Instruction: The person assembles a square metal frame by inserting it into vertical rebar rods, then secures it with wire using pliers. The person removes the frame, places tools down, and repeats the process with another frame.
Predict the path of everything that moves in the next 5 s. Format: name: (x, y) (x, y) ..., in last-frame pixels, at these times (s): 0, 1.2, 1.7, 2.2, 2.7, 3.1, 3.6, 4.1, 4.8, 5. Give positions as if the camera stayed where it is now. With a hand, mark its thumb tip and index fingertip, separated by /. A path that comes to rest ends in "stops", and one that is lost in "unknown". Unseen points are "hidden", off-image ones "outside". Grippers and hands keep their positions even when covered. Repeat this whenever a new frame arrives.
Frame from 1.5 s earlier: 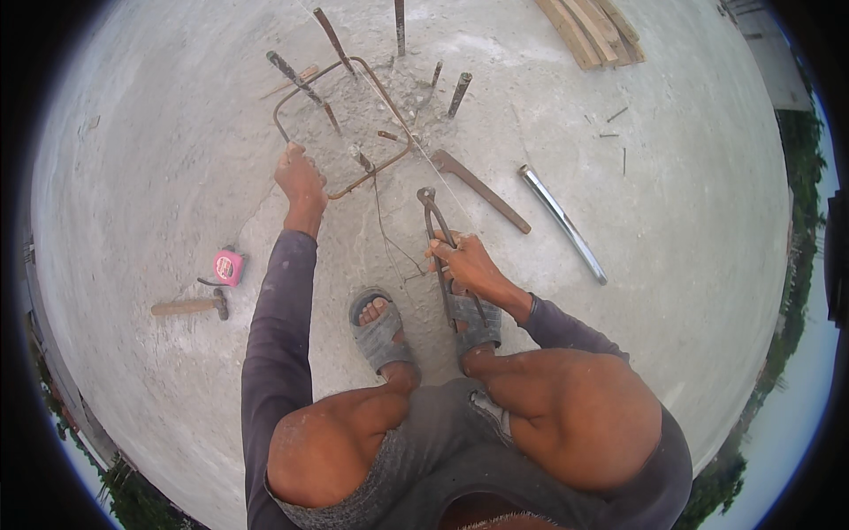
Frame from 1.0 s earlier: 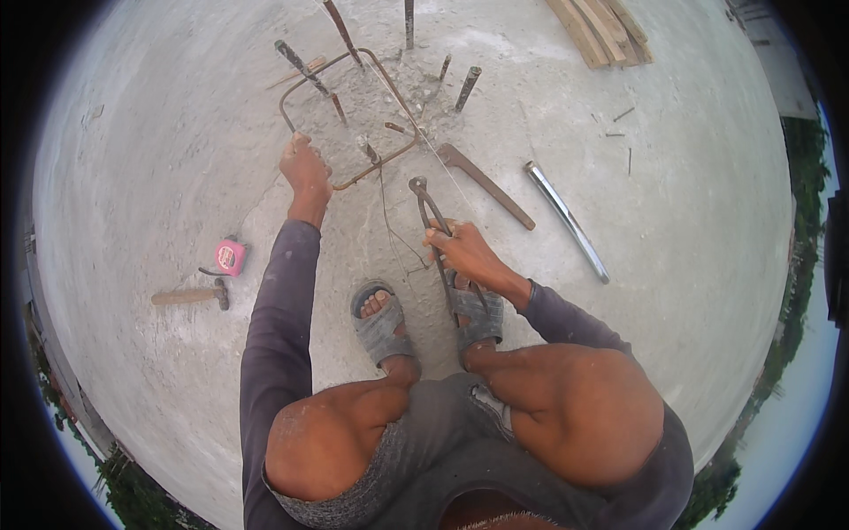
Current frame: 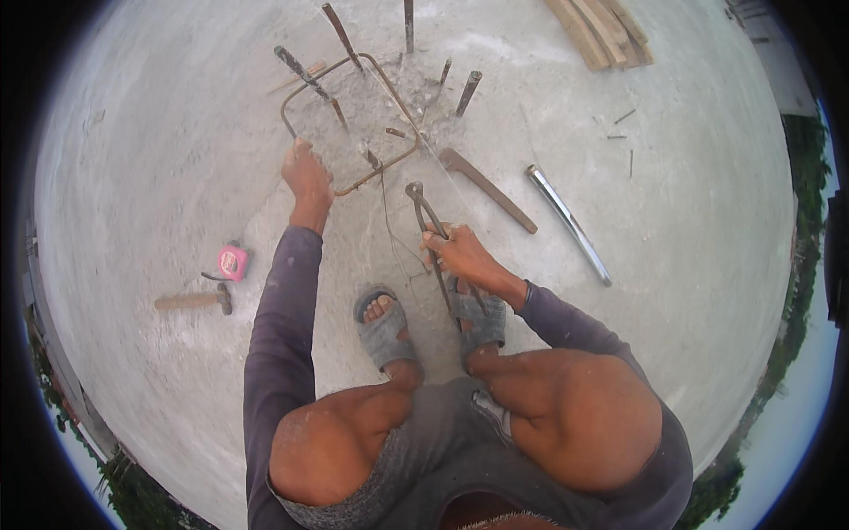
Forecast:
thin tie wire: (390, 231) (392, 233) (399, 245) (393, 238) (393, 239) (391, 236) (397, 237) (401, 231) (398, 232) (394, 232)
left hand: (301, 140)/(311, 145) (382, 192)/(373, 184) (383, 200)/(374, 183) (384, 193)/(389, 185) (384, 196)/(378, 181) (383, 192)/(375, 183) (382, 179)/(386, 184) (380, 180)/(387, 178) (365, 173)/(372, 180) (361, 171)/(371, 179)
right hand: (426, 237)/(425, 243) (428, 238)/(429, 236) (431, 242)/(430, 240) (428, 246)/(428, 245) (438, 241)/(435, 249) (437, 239)/(435, 248) (435, 247)/(434, 249) (433, 248)/(435, 245) (433, 233)/(430, 237) (416, 218)/(408, 228)

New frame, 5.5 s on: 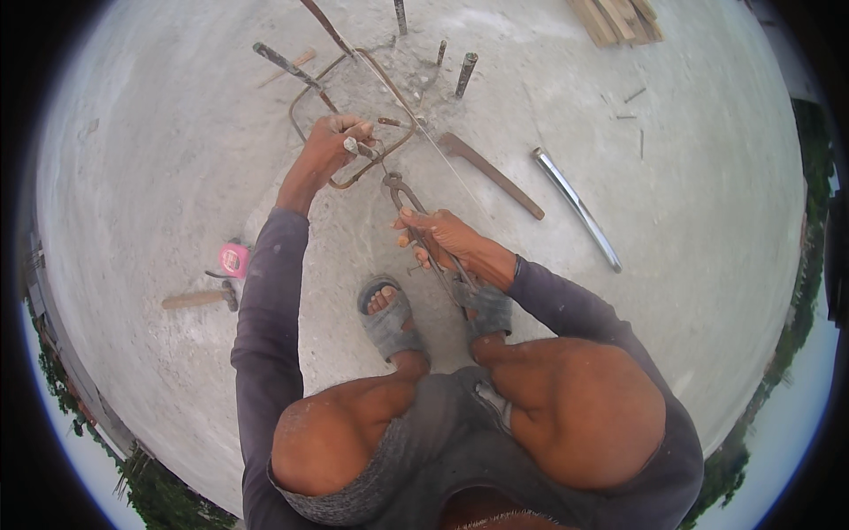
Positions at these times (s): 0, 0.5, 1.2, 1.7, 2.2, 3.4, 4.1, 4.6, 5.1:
thin tie wire: (391, 196) (391, 187) (395, 194) (395, 186) (405, 200) (403, 177) (398, 182) stops
left hand: (366, 124)/(369, 136) (369, 130)/(376, 142) (326, 156)/(317, 158) (406, 180)/(388, 162) (393, 165)/(393, 148) (315, 148)/(327, 152) (316, 146)/(326, 149) (315, 143)/(324, 145) (308, 143)/(320, 150)
right hand: (403, 210)/(398, 230) (397, 224)/(405, 232) (402, 228)/(407, 228) (408, 226)/(409, 229) (404, 226)/(409, 230) (407, 205)/(410, 212) (397, 210)/(399, 215) stops

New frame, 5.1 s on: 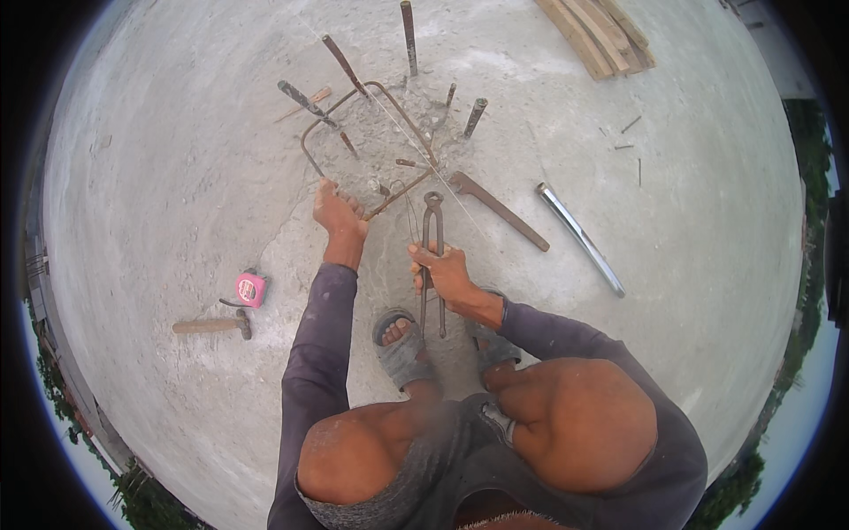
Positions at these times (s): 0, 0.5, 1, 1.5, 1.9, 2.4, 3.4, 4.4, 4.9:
long steel pincer pliers: (432, 258) (437, 258) (458, 241) (454, 257) (466, 254) (442, 253) (448, 253) (485, 274) (509, 295)
thin tie wire: (410, 216) (415, 216) (431, 199) (428, 207) (434, 208) (420, 213) (423, 212) (443, 233) (463, 244)
left hand: (324, 179)/(336, 186) (323, 178)/(335, 187) (327, 178)/(338, 184) (340, 173)/(348, 174) (339, 167)/(350, 173) (382, 191)/(374, 188) (383, 203)/(373, 196) (358, 196)/(350, 191) (340, 166)/(350, 162)
right hand: (411, 249)/(413, 253) (416, 250)/(417, 253) (442, 221)/(443, 227) (438, 239)/(439, 246) (448, 237)/(451, 247) (426, 245)/(429, 251) (430, 242)/(436, 248) (466, 262)/(471, 270) (496, 283)/(499, 290)

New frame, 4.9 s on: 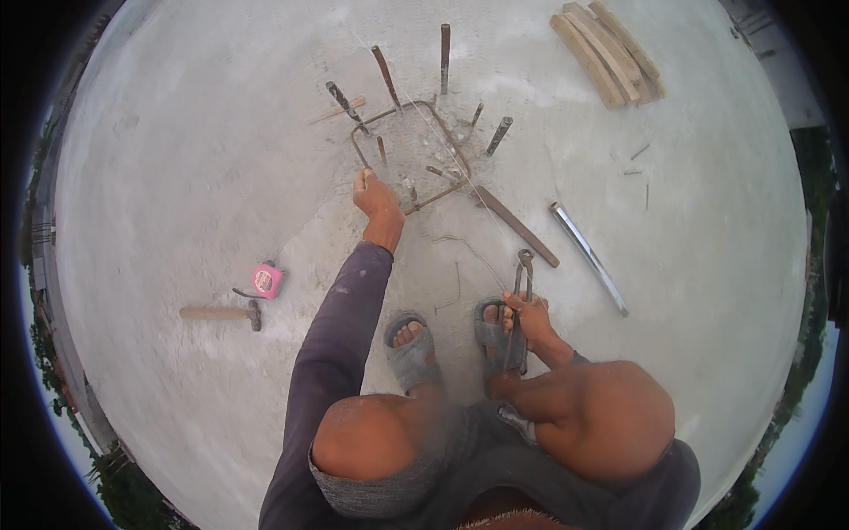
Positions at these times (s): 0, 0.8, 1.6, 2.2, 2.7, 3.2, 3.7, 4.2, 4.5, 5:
square rebar frame: (411, 158) (395, 153) (418, 114) (282, 203) (295, 206) stops
long steel pincer pliers: (519, 307) (543, 287) (526, 293) (452, 317) (440, 329) (435, 335) (455, 324) stops
shiny metal pipe: (590, 258) (590, 258) (590, 258) (590, 258) (590, 258) (590, 258) (590, 258) (590, 258) (578, 240) (612, 248)
thin tie wire: (478, 256) (495, 227) (476, 244) (474, 293) (451, 298) hidden hidden hidden hidden hidden
left hand: (367, 172)/(376, 170) (347, 178)/(357, 181) (335, 149)/(356, 146) (253, 234)/(263, 234) (322, 231)/(322, 225) (496, 243)/(510, 238) (498, 237)/(505, 249) (502, 234)/(509, 246) (505, 233)/(511, 239) (456, 270)/(462, 278)
right hand: (507, 295)/(509, 302) (525, 279)/(524, 283) (508, 285)/(508, 295) (449, 334)/(464, 324) (445, 349)/(451, 332) (446, 346)/(450, 333) (469, 367)/(461, 346) (588, 260)/(601, 246) (565, 237)/(573, 220) (597, 220)/(599, 200)

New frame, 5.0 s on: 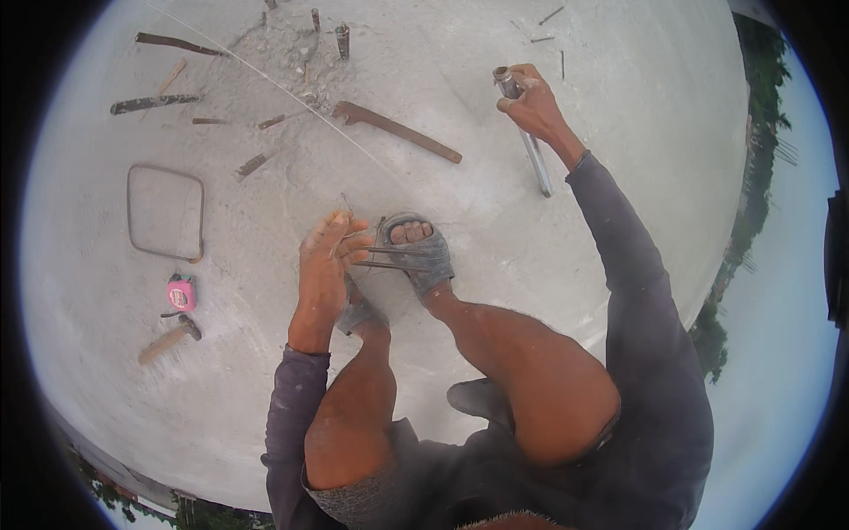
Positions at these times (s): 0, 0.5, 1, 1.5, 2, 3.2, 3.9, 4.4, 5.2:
shiny metal pipe: (525, 130) (584, 228) (620, 386) (689, 293) (468, 31) (324, 18) (330, 19) (251, 50) (256, 58)
left hand: (339, 218)/(351, 217) (402, 336)/(395, 307) (683, 354)/(648, 363) (603, 111)/(623, 165) (448, 23)/(471, 45) (549, 114)/(532, 101) (552, 126)/(540, 120) (521, 189)/(520, 212) (547, 185)/(539, 204)
right hand: (502, 100)/(502, 75) (564, 240)/(573, 227) (739, 395)/(713, 243) unknown

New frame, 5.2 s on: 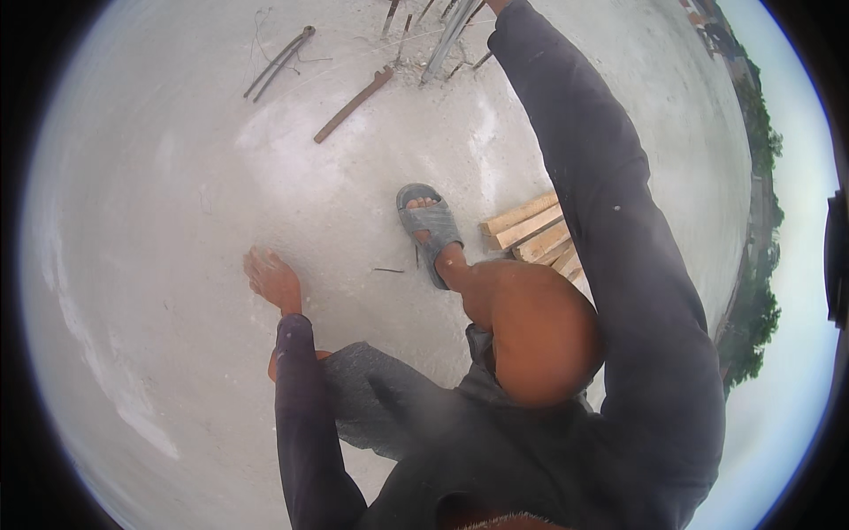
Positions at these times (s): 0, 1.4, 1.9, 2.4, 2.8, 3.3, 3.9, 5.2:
shiny metal pipe: (448, 33) (443, 37) (458, 18) (493, 20) (522, 23) (488, 27) (475, 32) (468, 40)
left hand: (268, 248)/(249, 245) (262, 273)/(238, 283) (261, 273)/(236, 283) (260, 275)/(236, 285) (258, 276)/(235, 286) (258, 276)/(235, 286) (258, 278)/(235, 288) (273, 270)/(252, 267)

